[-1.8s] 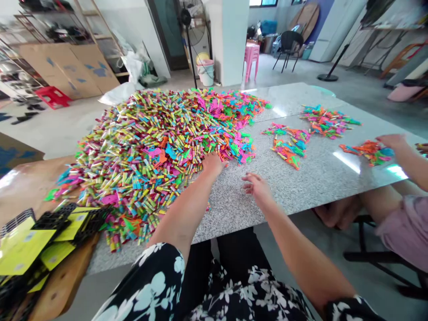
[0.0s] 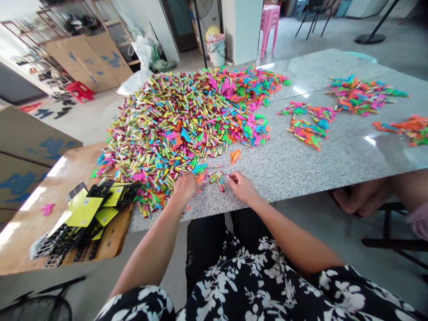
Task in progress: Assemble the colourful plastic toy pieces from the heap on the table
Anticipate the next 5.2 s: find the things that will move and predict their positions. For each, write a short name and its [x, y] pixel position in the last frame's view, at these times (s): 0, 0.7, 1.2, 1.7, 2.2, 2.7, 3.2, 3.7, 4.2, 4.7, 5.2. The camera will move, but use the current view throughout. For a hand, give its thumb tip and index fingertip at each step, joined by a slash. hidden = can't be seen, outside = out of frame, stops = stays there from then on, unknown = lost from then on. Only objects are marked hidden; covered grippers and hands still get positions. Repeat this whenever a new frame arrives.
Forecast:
pink toy gun: [200, 179] [221, 169] [225, 168] [225, 168] [224, 167] [225, 170] hidden hidden hidden hidden hidden
blue toy gun: [200, 168] [200, 168] [200, 168] [200, 168] [200, 168] [200, 168] [199, 168] [200, 168] [215, 165] [222, 162] [224, 160]
small wrapped tube: hidden hidden hidden hidden hidden hidden hidden [220, 182] [225, 171] [227, 170] [231, 166]
left hand: [204, 181]/[195, 180] [221, 168]/[221, 172] [227, 166]/[227, 173] [225, 166]/[225, 172] [226, 168]/[228, 173] [226, 168]/[227, 173] [204, 168]/[198, 162] [204, 161]/[198, 167] [211, 159]/[211, 164] [216, 156]/[219, 164] [217, 155]/[219, 163]
right hand: [227, 179]/[228, 179] [227, 175]/[226, 176] [233, 175]/[232, 179] [234, 173]/[233, 179] [234, 174]/[233, 180] [231, 176]/[230, 183] [259, 152]/[254, 156] [221, 187]/[221, 181] [222, 173]/[224, 173] [226, 171]/[227, 173] [229, 167]/[227, 167]

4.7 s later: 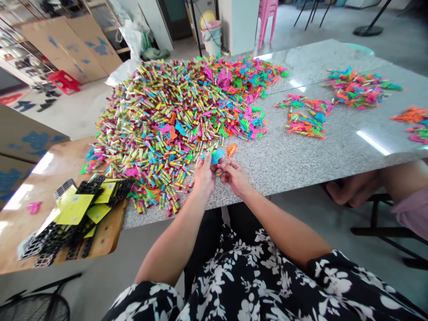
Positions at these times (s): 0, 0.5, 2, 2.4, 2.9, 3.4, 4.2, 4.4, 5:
orange toy gun: [231, 150] [231, 150] [227, 154] [221, 162] [223, 166] [226, 167] [273, 160] [334, 121] [334, 121]
small wrapped tube: hidden hidden [238, 139] [225, 153] [230, 158] [232, 160] [277, 157] hidden hidden
handful of colourful toy pieces: hidden hidden hidden hidden hidden hidden [252, 124] [258, 118] [238, 143]
left hand: [211, 150]/[215, 158] [213, 149]/[214, 157] [228, 155]/[224, 154] [221, 161]/[222, 161] [224, 163]/[224, 165] [226, 167]/[227, 166] [254, 156]/[252, 152] [256, 138]/[259, 119] [233, 157]/[241, 150]
right hand: [221, 165]/[223, 168] [225, 161]/[223, 161] [238, 141]/[239, 143] [229, 158]/[225, 156] [234, 158]/[230, 160] [237, 159]/[234, 162] [279, 153]/[277, 153] [317, 131]/[312, 132] [263, 140]/[260, 140]

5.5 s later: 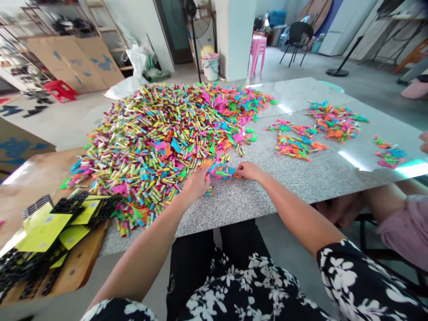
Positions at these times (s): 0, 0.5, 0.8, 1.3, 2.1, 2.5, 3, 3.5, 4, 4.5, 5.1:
handful of colourful toy pieces: [219, 172] [211, 176] [211, 176] hidden hidden hidden hidden hidden hidden hidden hidden
pink toy gun: hidden [194, 175] [198, 177] [211, 179] [215, 183] [217, 183] [227, 184] [281, 128] stops
small wrapped tube: hidden [235, 178] [234, 168] [223, 177] [228, 182] [229, 184] [238, 179] hidden hidden hidden hidden
green toy gun: hidden [197, 193] [197, 193] [197, 193] [197, 193] [214, 197] [219, 200] [212, 192] [210, 190] [211, 193] [213, 178]
small wrapped tube: hidden hidden hidden hidden hidden hidden hidden [239, 151] [241, 150] [236, 160] [222, 184]
left hand: [207, 179]/[210, 168] [194, 178]/[192, 180] [199, 181]/[197, 182] [210, 184]/[211, 182] [216, 187]/[215, 185] [218, 187]/[216, 188] [224, 192]/[221, 192] [215, 193]/[213, 184] [210, 189]/[203, 190] [213, 188]/[205, 181] [209, 179]/[201, 184]
right hand: [236, 171]/[238, 175] [238, 179]/[239, 177] [231, 172]/[233, 172] [223, 178]/[226, 178] [229, 183]/[232, 184] [230, 186]/[233, 187] [239, 178]/[242, 180] [271, 141]/[270, 145] [242, 155]/[244, 152] [238, 164]/[241, 160] [223, 187]/[225, 185]

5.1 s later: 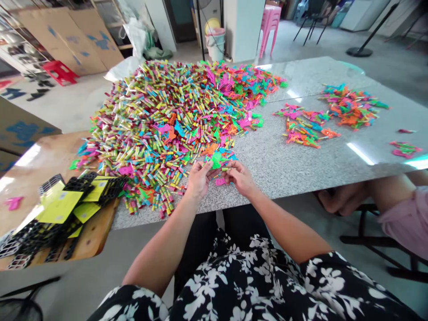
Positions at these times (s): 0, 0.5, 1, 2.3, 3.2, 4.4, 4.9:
green toy gun: [217, 160] [222, 161] [228, 165] hidden hidden hidden hidden
small wrapped tube: [226, 169] [230, 167] [238, 166] hidden hidden hidden hidden
pink toy gun: [221, 181] [221, 181] [221, 181] [213, 176] [214, 173] [226, 171] hidden
left hand: [213, 162]/[204, 168] [218, 163]/[208, 168] [229, 167]/[215, 171] [218, 166]/[213, 165] [216, 161]/[211, 163] [228, 159]/[225, 161] [235, 167]/[229, 156]
right hand: [227, 171]/[229, 169] [230, 167]/[230, 168] [237, 165]/[238, 169] unknown

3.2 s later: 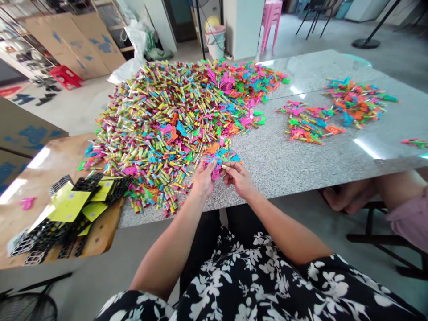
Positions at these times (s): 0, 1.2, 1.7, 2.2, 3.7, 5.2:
pink toy gun: [215, 172] [228, 170] hidden hidden hidden hidden
blue toy gun: hidden hidden hidden [216, 159] [213, 161] [235, 165]
small wrapped tube: hidden hidden hidden hidden [224, 161] [243, 166]
left hand: [218, 160]/[213, 162] [229, 158]/[227, 160] [237, 165]/[230, 154] [220, 164]/[218, 160] [214, 157]/[213, 155] [229, 162]/[227, 166]
right hand: [225, 167]/[225, 167] [233, 174]/[234, 174] [263, 136]/[262, 134] unknown

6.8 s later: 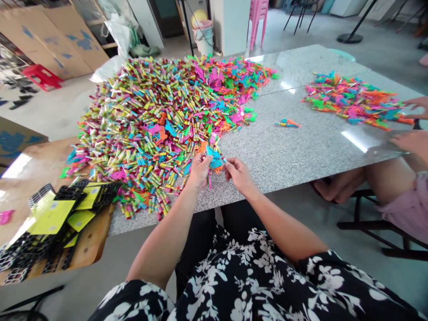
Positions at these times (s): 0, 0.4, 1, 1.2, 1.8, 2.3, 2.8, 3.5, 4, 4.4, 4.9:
blue toy gun: [214, 157] [215, 157] [217, 159] [243, 143] [306, 122] stops
small wrapped tube: [224, 161] [226, 161] [228, 167] [250, 154] hidden hidden hidden hidden hidden hidden hidden
pink toy gun: [209, 180] [209, 180] [209, 180] [209, 187] [210, 183] [204, 172] [211, 172] [219, 172] [291, 124] stops
left hand: [214, 155]/[208, 158] [217, 156]/[210, 158] [221, 160]/[215, 164] [212, 155]/[214, 163] [209, 153]/[218, 161] [193, 148]/[201, 158] [214, 162]/[212, 162] [220, 164]/[217, 166] [218, 159]/[211, 152] [214, 171]/[213, 153] [205, 158]/[204, 154]
right hand: [225, 162]/[225, 163] [226, 160]/[226, 163] [226, 168]/[229, 170] [247, 150]/[246, 154] [214, 165]/[217, 167] [212, 178]/[215, 177] [220, 166]/[220, 169] [222, 174]/[224, 177] [273, 136]/[269, 140] unknown

